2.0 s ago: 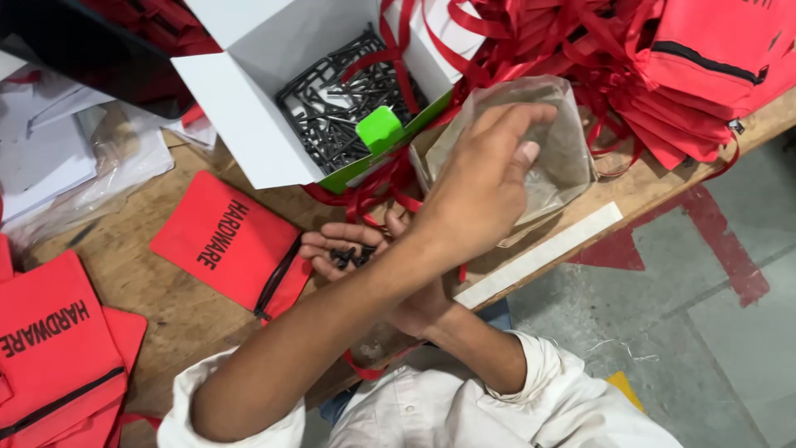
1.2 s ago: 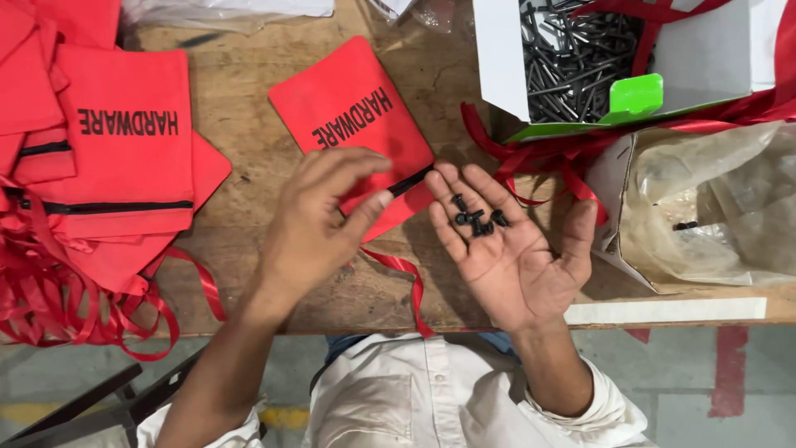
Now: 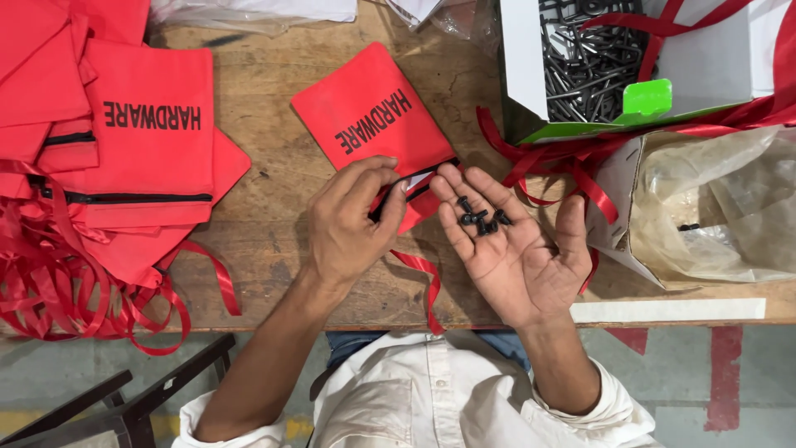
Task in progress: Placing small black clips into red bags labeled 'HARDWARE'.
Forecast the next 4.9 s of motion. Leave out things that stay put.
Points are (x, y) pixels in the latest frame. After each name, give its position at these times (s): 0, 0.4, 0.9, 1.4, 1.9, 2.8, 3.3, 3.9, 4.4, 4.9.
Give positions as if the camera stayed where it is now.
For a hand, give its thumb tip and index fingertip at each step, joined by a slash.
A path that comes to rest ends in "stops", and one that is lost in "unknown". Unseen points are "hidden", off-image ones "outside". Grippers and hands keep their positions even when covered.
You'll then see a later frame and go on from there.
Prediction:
red HARDWARE zipper pouch: (376, 127) (377, 131) (400, 122) (387, 113) (377, 123) (380, 146) (377, 149) (382, 147) (381, 156) (374, 168)
handful of small black clips: (481, 218) (461, 220) (442, 185) hidden hidden hidden hidden hidden hidden hidden
left hand: (398, 185)/(391, 176) (396, 183)/(390, 176) (410, 165)/(403, 156) (362, 131)/(352, 126) (384, 175)/(373, 159) (387, 245)/(380, 215) (383, 243)/(376, 214) (396, 243)/(392, 215) (393, 243)/(387, 219) (373, 247)/(372, 219)
right hand: (582, 195)/(471, 172) (538, 182)/(444, 181) (529, 124)/(429, 135) (494, 49)/(363, 86) (429, 192)/(411, 166) (409, 245)/(395, 217) (407, 242)/(403, 229) (404, 253)/(390, 224) (438, 221)/(439, 209) (446, 236)/(455, 169)

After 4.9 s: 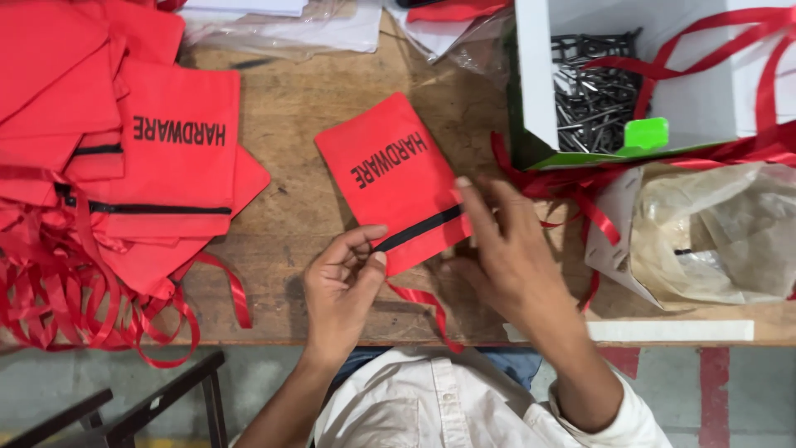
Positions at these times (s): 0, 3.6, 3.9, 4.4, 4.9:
red HARDWARE zipper pouch: (393, 182) hidden hidden outside outside
red HARDWARE zipper pouch: hidden (83, 10) (347, 141) (379, 151) (391, 149)
left hand: (384, 258)/(384, 231) outside (340, 179)/(327, 141) (357, 220)/(339, 190) (360, 208)/(349, 188)
right hand: (457, 251)/(470, 187) (649, 275)/(636, 260) (703, 283)/(683, 274) (741, 240)/(726, 192) (651, 236)/(645, 214)

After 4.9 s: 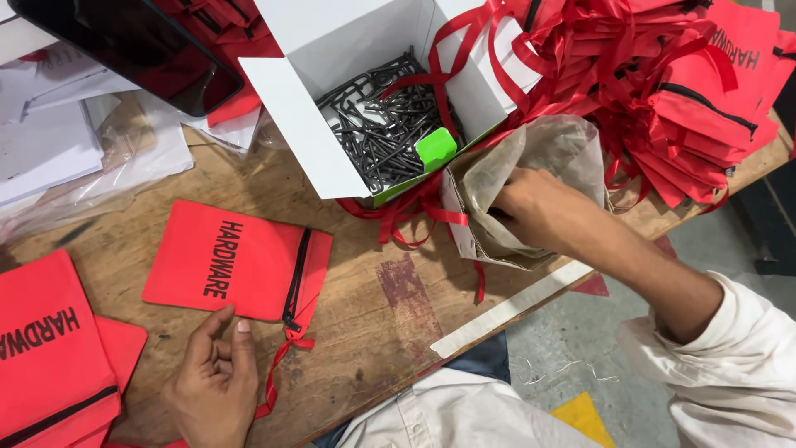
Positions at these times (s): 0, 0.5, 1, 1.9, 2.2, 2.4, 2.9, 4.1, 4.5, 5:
handful of small black clips: hidden (532, 170) (437, 311) (413, 311) (407, 307) (413, 309) (404, 299) (397, 300) (404, 310) (399, 303)
left hand: (244, 324)/(227, 310) (282, 328)/(279, 308) (420, 273)/(452, 274) (361, 280)/(423, 259) (375, 291)/(417, 250) (389, 290)/(417, 246) (355, 277)/(412, 246) (347, 280)/(405, 245) (340, 287)/(411, 256) (340, 285)/(409, 255)
right hand: (491, 219)/(478, 203) (543, 176)/(530, 167) (531, 224)/(510, 206) (503, 200)/(495, 175) (535, 213)/(528, 199) (499, 274)/(481, 261) (424, 291)/(410, 279) (537, 212)/(539, 194) (429, 307)/(385, 289) (415, 293)/(399, 279)

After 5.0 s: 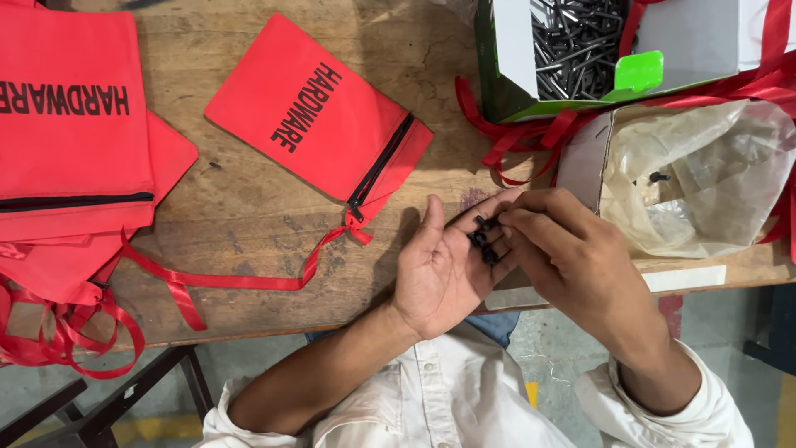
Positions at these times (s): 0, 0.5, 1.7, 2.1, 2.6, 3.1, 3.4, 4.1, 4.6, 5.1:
red HARDWARE zipper pouch: (318, 117) (318, 117) (328, 100) (325, 98) (326, 102) (330, 111) (339, 100) (357, 101) (341, 98) (330, 132)
handful of small black clips: (484, 240) (472, 232) (471, 209) (468, 207) (464, 210) (462, 210) (433, 194) hidden hidden hidden
left hand: (428, 192)/(517, 193) (432, 202)/(511, 186) (389, 166)/(364, 134) (382, 163)/(370, 159) (380, 167)/(371, 157) (382, 169)/(373, 159) (368, 155)/(358, 149) (323, 123)/(313, 123) (326, 131)/(316, 119) (316, 225)/(317, 202)
right hand: (514, 238)/(507, 215) (562, 254)/(564, 214) (585, 181)/(468, 155) (580, 177)/(462, 154) (573, 178)/(457, 156) (562, 176)/(451, 159) (527, 144)/(421, 148) (467, 44)/(308, 62) (411, 98)/(327, 94) (381, 243)/(361, 213)

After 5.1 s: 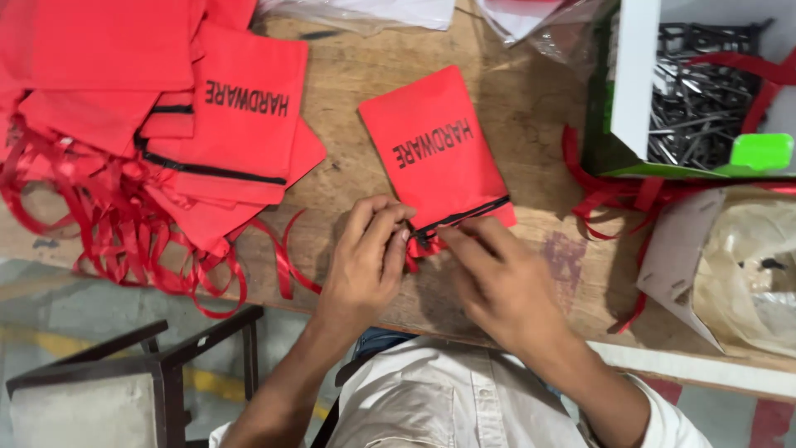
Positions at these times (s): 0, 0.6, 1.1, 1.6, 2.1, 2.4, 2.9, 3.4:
red HARDWARE zipper pouch: (437, 154) (435, 160) (430, 176) (415, 166) outside outside outside outside
small cardboard box lined with a plastic bag: (728, 274) (728, 274) (728, 274) (728, 274) (728, 274) (728, 274) (728, 274) (792, 264)
left hand: (405, 233)/(410, 213) (421, 270)/(413, 247) (423, 273)/(406, 271) (403, 264)/(388, 258) (430, 307)/(436, 311) (538, 328)/(531, 327) (534, 321)/(540, 322) (532, 325)/(540, 322)
right hand: (459, 261)/(447, 230) (433, 244)/(441, 233) (468, 231)/(473, 225) (436, 286)/(418, 220) outside outside outside outside

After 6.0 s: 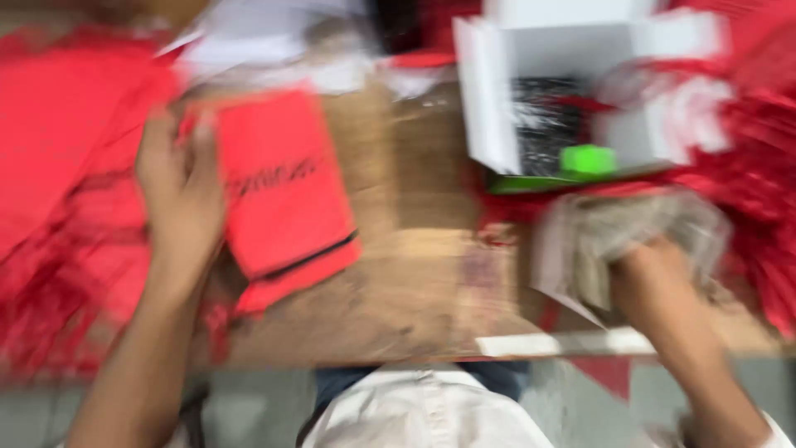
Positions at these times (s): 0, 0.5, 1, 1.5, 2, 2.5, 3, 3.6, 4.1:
red HARDWARE zipper pouch: (280, 193) (343, 213) (383, 226) stops
handful of small black clips: hidden hidden hidden (517, 367) (499, 319) (494, 305) (480, 295) stops
small cardboard box lined with a plastic bag: (628, 255) (649, 286) stops
right hand: (619, 271)/(602, 260) (587, 298)/(588, 288) (640, 306)/(643, 280) (651, 364)/(638, 326) (651, 298)/(647, 278) (536, 363)/(529, 331) (519, 322)/(515, 300) (479, 319)/(489, 288) (513, 319)/(510, 300)

